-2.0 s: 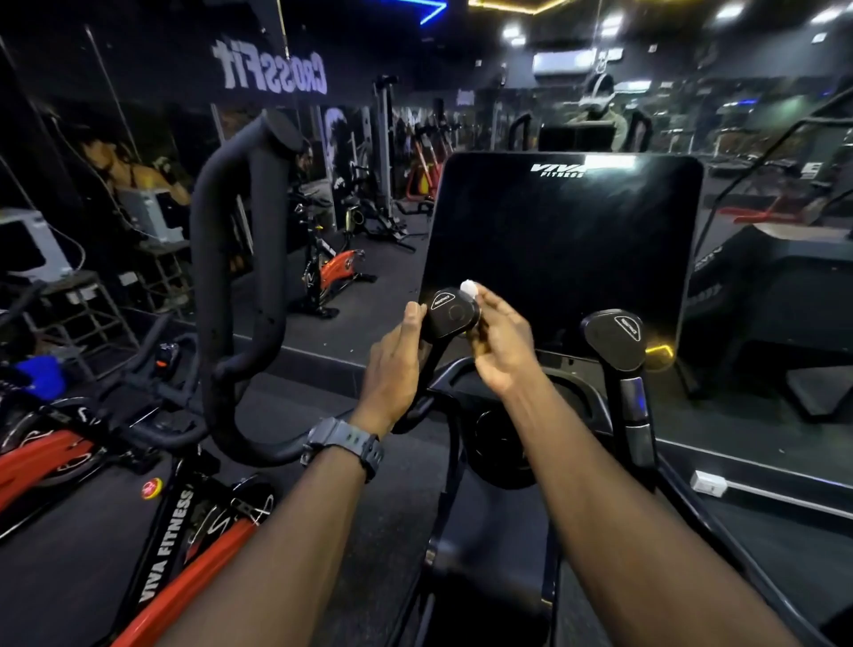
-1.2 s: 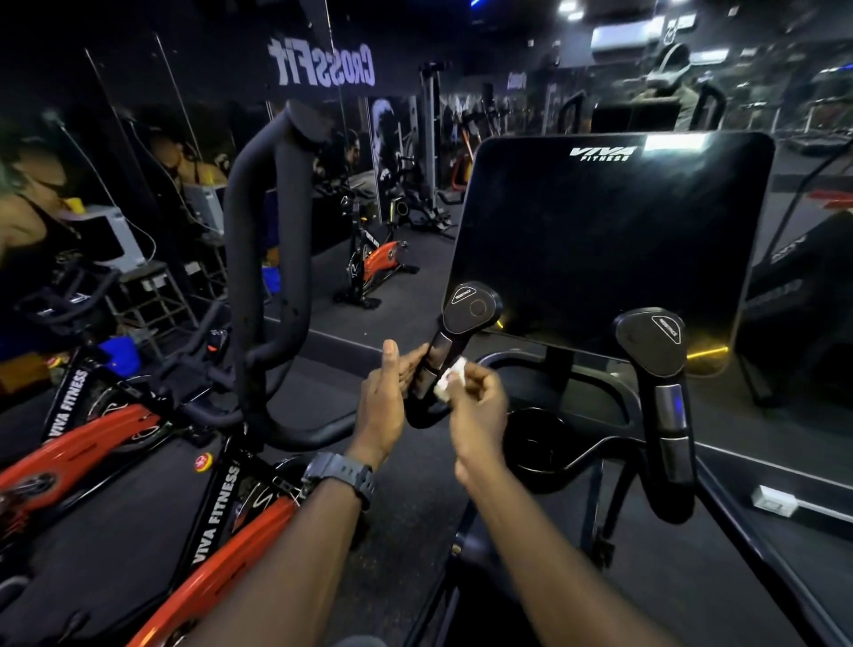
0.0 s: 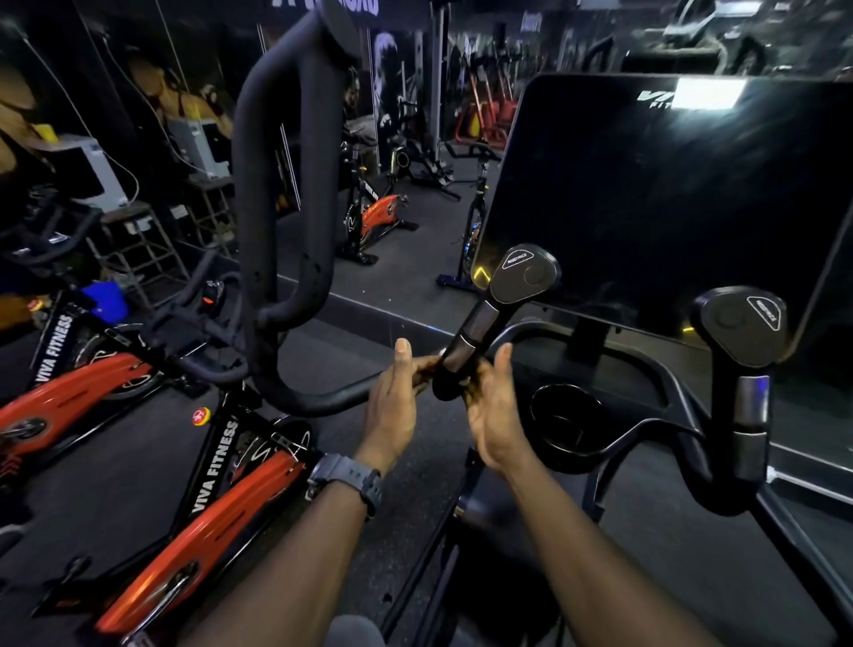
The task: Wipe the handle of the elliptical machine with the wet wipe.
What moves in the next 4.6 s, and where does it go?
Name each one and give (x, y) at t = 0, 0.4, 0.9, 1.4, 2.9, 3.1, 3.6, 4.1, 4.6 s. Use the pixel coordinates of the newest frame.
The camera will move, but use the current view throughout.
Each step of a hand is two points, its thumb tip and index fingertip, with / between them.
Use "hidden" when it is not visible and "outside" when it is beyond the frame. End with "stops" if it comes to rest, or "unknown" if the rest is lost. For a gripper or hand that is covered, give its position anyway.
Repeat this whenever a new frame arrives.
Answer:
white wet wipe: hidden (462, 391) hidden hidden (515, 357) (536, 370) (517, 415) (536, 424) (606, 424)
left hand: (402, 341)/(449, 358) (406, 349)/(445, 364) (417, 362)/(447, 366) (414, 354)/(456, 368) (502, 425)/(506, 406) (524, 427)/(523, 400) (504, 420)/(510, 402) (522, 426)/(529, 412) (544, 420)/(535, 398)
right hand: (493, 350)/(449, 358) (459, 397)/(462, 382) (467, 383)/(462, 375) (479, 384)/(472, 375) (536, 372)/(532, 371) (544, 370)/(532, 358) (532, 418)/(512, 410) (557, 439)/(541, 428) (625, 438)/(614, 427)

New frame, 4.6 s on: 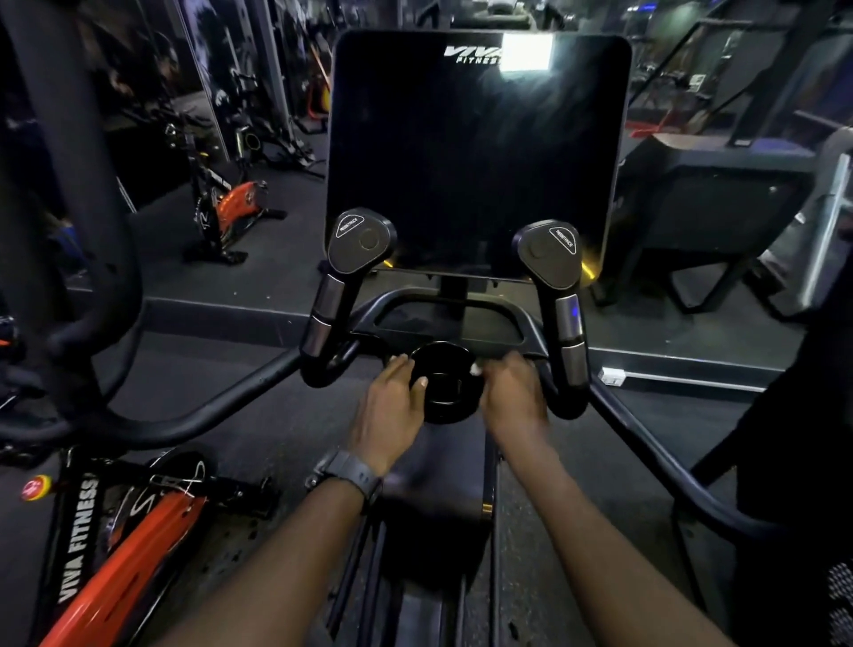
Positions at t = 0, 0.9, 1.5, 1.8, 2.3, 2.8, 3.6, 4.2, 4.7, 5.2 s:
white wet wipe: (476, 370) (463, 334) (467, 336) (528, 317) (494, 314) (444, 329) (435, 305) (390, 294) (416, 324) (413, 386)
left hand: (419, 381)/(409, 362) (411, 345)/(412, 332) (413, 346)/(412, 334) (417, 340)/(416, 333) (416, 345)/(413, 328) (415, 344)/(412, 327) (413, 341)/(414, 321) (411, 346)/(416, 328) (405, 344)/(409, 338) (386, 390)/(394, 369)
right hand: (492, 378)/(483, 371) (464, 328)/(464, 326) (487, 335)/(487, 335) (527, 312)/(531, 316) (491, 312)/(496, 320) (455, 329)/(448, 324) (438, 306)/(446, 308) (391, 297)/(391, 295) (431, 329)/(422, 326) (424, 381)/(408, 375)

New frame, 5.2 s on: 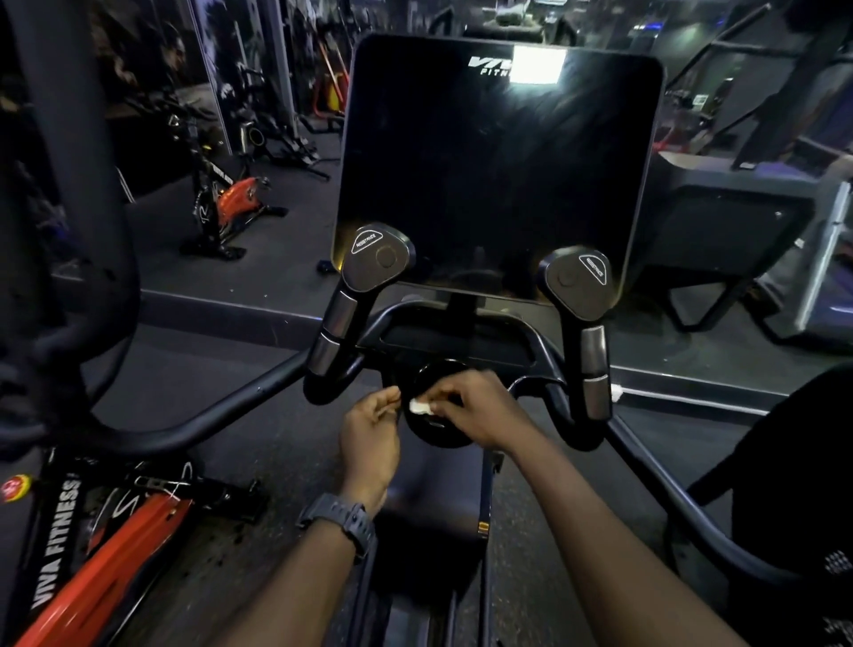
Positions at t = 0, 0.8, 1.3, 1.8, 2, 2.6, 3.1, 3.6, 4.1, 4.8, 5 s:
white wet wipe: (420, 407) (461, 415) (468, 397) (457, 370) (458, 377) (468, 407) (441, 369) (450, 364) (448, 384) (449, 363) (457, 361)
left hand: (391, 410)/(400, 387) (423, 422)/(418, 410) (449, 399)/(445, 372) (445, 377)/(450, 375) (448, 378)/(451, 379) (443, 375)/(439, 373) (448, 369)/(445, 372) (414, 355)/(426, 350) (421, 338)/(432, 345) (423, 373)/(436, 356) (461, 361)/(452, 335)
right hand: (431, 402)/(415, 395) (477, 424)/(459, 412) (477, 405)/(475, 385) (487, 377)/(480, 373) (470, 378)/(467, 376) (498, 346)/(502, 349) (459, 356)/(471, 374) (485, 357)/(479, 369) (459, 356)/(468, 335) (451, 368)/(464, 336) (479, 360)/(470, 315)

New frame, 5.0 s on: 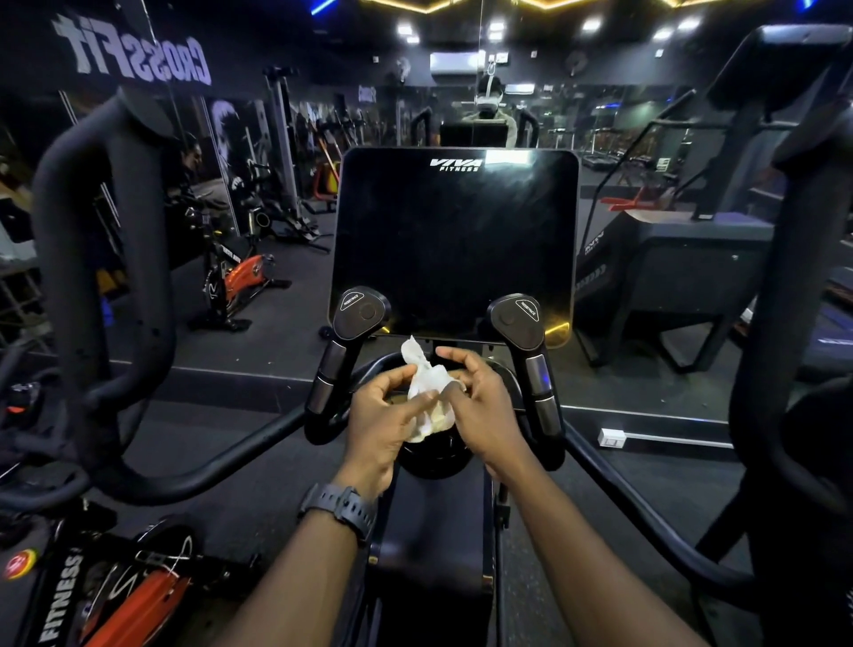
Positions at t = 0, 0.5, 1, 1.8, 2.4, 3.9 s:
white wet wipe: (429, 392) (428, 350) (526, 262) (552, 319) (540, 278) (561, 152)
left hand: (433, 392)/(424, 371) (422, 362)/(434, 351) (502, 278)/(487, 239) (487, 272)/(501, 219) (473, 272)/(483, 248) (460, 243)/(463, 219)
right hand: (447, 390)/(437, 353) (450, 303)/(444, 287) (579, 265)/(571, 253) (521, 354)/(533, 322) (501, 315)/(519, 274) (495, 176)/(521, 146)

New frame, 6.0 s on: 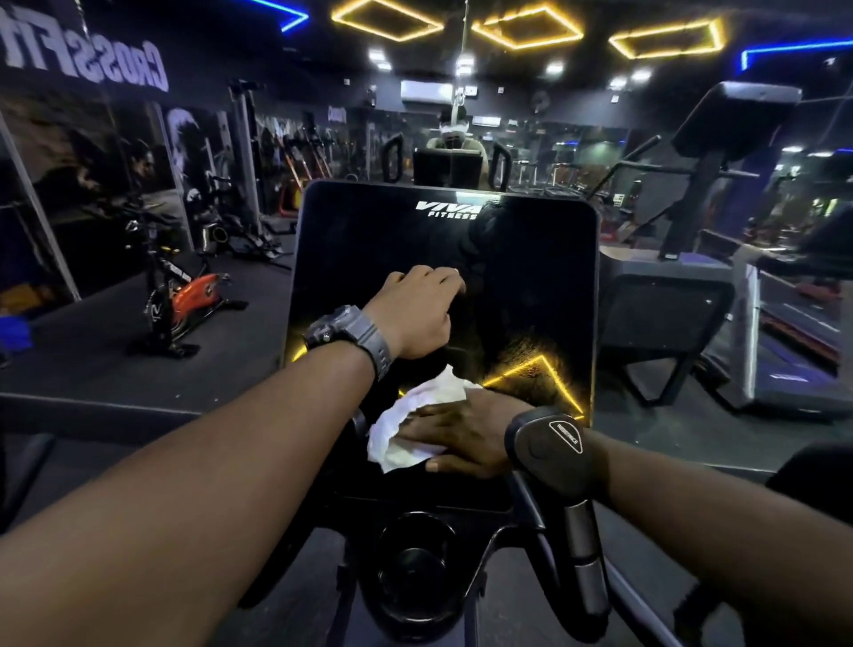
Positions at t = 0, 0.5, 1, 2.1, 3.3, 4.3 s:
white wet wipe: hidden hidden (297, 343) (407, 187) (427, 380) (452, 214)
left hand: (446, 312)/(464, 286) (322, 351)/(329, 355) (257, 348)/(277, 362) (315, 320)/(312, 286) (362, 330)/(374, 291) (345, 339)/(355, 302)

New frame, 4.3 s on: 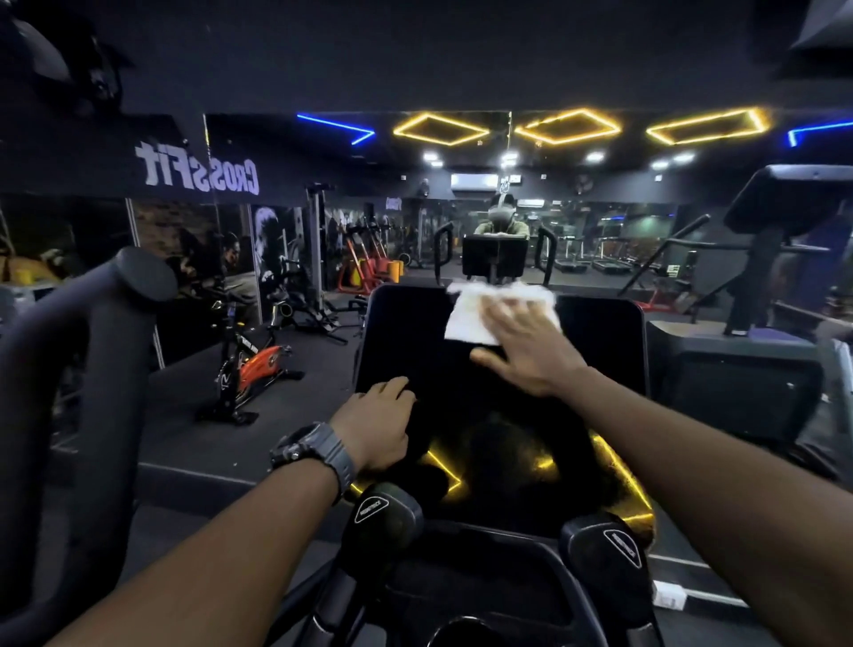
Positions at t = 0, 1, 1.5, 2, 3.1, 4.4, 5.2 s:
white wet wipe: (500, 313) (416, 347) (104, 245) (80, 240) (92, 353) (139, 372) (101, 505)
left hand: (401, 427)/(411, 391) (360, 381)/(363, 329) (58, 328)/(76, 312) (49, 354)/(70, 274) (37, 369)/(57, 271) (25, 389)/(51, 279) (15, 395)/(47, 283)
right hand: (467, 369)/(473, 317) (420, 342)/(416, 345) (44, 289)/(80, 245) (115, 242)/(128, 231) (72, 398)/(137, 337) (47, 357)/(43, 398) (147, 405)/(61, 459)

